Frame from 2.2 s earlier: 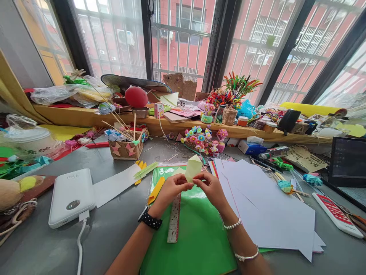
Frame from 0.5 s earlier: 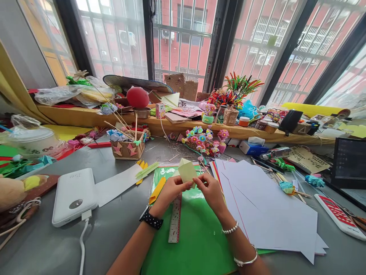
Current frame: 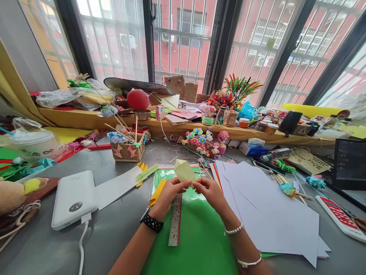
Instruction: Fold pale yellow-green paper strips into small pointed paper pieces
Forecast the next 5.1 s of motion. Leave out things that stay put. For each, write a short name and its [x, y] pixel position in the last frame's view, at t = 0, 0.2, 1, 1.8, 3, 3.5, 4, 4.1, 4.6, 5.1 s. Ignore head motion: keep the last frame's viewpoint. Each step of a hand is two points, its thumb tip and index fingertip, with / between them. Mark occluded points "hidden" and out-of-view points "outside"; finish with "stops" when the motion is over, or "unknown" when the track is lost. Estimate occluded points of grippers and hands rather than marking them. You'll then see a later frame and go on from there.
pale yellow-green folded paper: [184, 171] [184, 170] [184, 171] [184, 170] [187, 171] [191, 178] [192, 181] stops
left hand: [191, 181]/[192, 181] [191, 180]/[192, 180] [191, 180]/[192, 183] [191, 181]/[193, 179] [194, 182]/[195, 179] [186, 175]/[188, 172] [186, 178]/[185, 175] [187, 179]/[186, 174] [186, 178]/[188, 175] [188, 179]/[188, 177]
right hand: [194, 183]/[194, 188] [193, 182]/[193, 187] [194, 183]/[192, 187] [193, 183]/[195, 189] [204, 174]/[200, 181] [198, 181]/[199, 181] [201, 179]/[201, 177] [202, 179]/[201, 176] [205, 179]/[201, 177] [201, 181]/[197, 178]

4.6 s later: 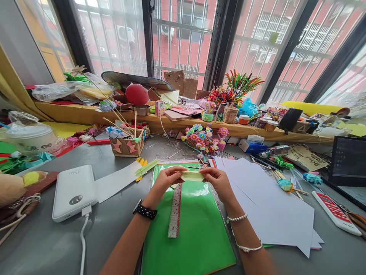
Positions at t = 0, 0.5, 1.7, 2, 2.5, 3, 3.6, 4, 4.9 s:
left hand: [185, 172]/[187, 170] [187, 174]/[188, 172] [188, 176]/[189, 176] [186, 174]/[188, 176] [190, 177]/[193, 178] [187, 175]/[191, 177] [187, 176]/[189, 178] [187, 173]/[188, 173] [187, 174]/[186, 171]
right hand: [204, 174]/[200, 172] [200, 176]/[196, 173] [197, 175]/[196, 178] [197, 174]/[196, 178] [195, 178]/[194, 179] [196, 176]/[198, 180] [203, 170]/[203, 175] [198, 173]/[198, 177] [198, 174]/[196, 177]

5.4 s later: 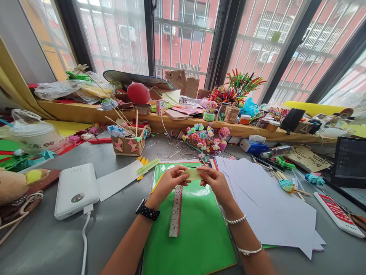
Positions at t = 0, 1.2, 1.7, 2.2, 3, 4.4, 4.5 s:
left hand: [190, 176]/[188, 173] [192, 176]/[192, 173] [193, 176]/[193, 174] [193, 176]/[193, 176] [192, 174]/[192, 177] [187, 171]/[184, 165] [188, 172]/[185, 165]
right hand: [200, 173]/[196, 170] [198, 175]/[196, 172] [198, 175]/[196, 173] [198, 173]/[196, 174] [198, 173]/[196, 178] [192, 179]/[193, 182] [192, 180]/[192, 183]

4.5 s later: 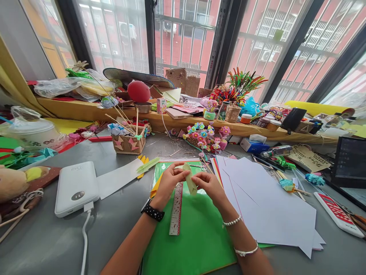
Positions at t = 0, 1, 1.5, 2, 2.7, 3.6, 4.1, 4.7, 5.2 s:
pale yellow-green folded paper: [190, 179] [187, 174] [184, 171] [190, 172] [189, 174] stops
left hand: [189, 171]/[185, 164] [189, 170]/[181, 162] [190, 172]/[185, 164] [189, 173]/[189, 170] [191, 175]/[189, 169] [191, 175]/[190, 173] stops
right hand: [192, 179]/[192, 181] [192, 176]/[194, 183] [196, 174]/[195, 175] [198, 174]/[195, 171] [196, 176]/[194, 174] [197, 176]/[195, 172] [197, 177]/[194, 173] [198, 176]/[195, 174] [196, 179]/[194, 175]

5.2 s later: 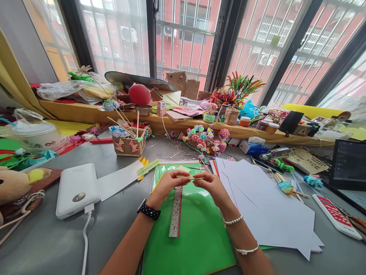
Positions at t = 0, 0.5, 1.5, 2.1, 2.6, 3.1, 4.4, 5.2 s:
pale yellow-green folded paper: [190, 178] [189, 177] [187, 172] [186, 172] [187, 171] [190, 171] [193, 175] [192, 170]
left hand: [190, 178]/[190, 175] [191, 179]/[191, 173] [188, 173]/[188, 171] [186, 172]/[186, 172] [183, 169]/[182, 171] [184, 169]/[182, 170] [189, 175]/[190, 176] [187, 172]/[188, 168]
right hand: [196, 181]/[194, 177] [194, 182]/[192, 182] [194, 180]/[191, 172] [196, 177]/[193, 175] [197, 177]/[196, 174] [199, 175]/[198, 175] stops

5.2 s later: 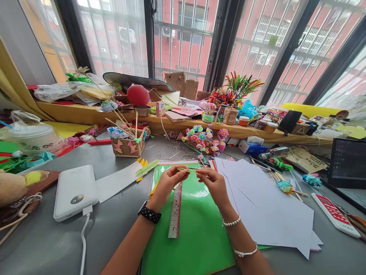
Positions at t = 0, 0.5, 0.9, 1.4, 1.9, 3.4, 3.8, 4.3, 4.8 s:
pale yellow-green folded paper: [191, 170] [191, 174] [191, 176] [189, 176] [192, 176] [188, 174] [187, 172] [188, 175] [188, 178]
right hand: [199, 175]/[196, 171] [199, 175]/[196, 176] [197, 176]/[195, 176] [196, 178]/[193, 175] [197, 177]/[197, 174] [193, 180]/[191, 182] [193, 179]/[191, 181] [189, 184]/[182, 188] [190, 182]/[183, 188]

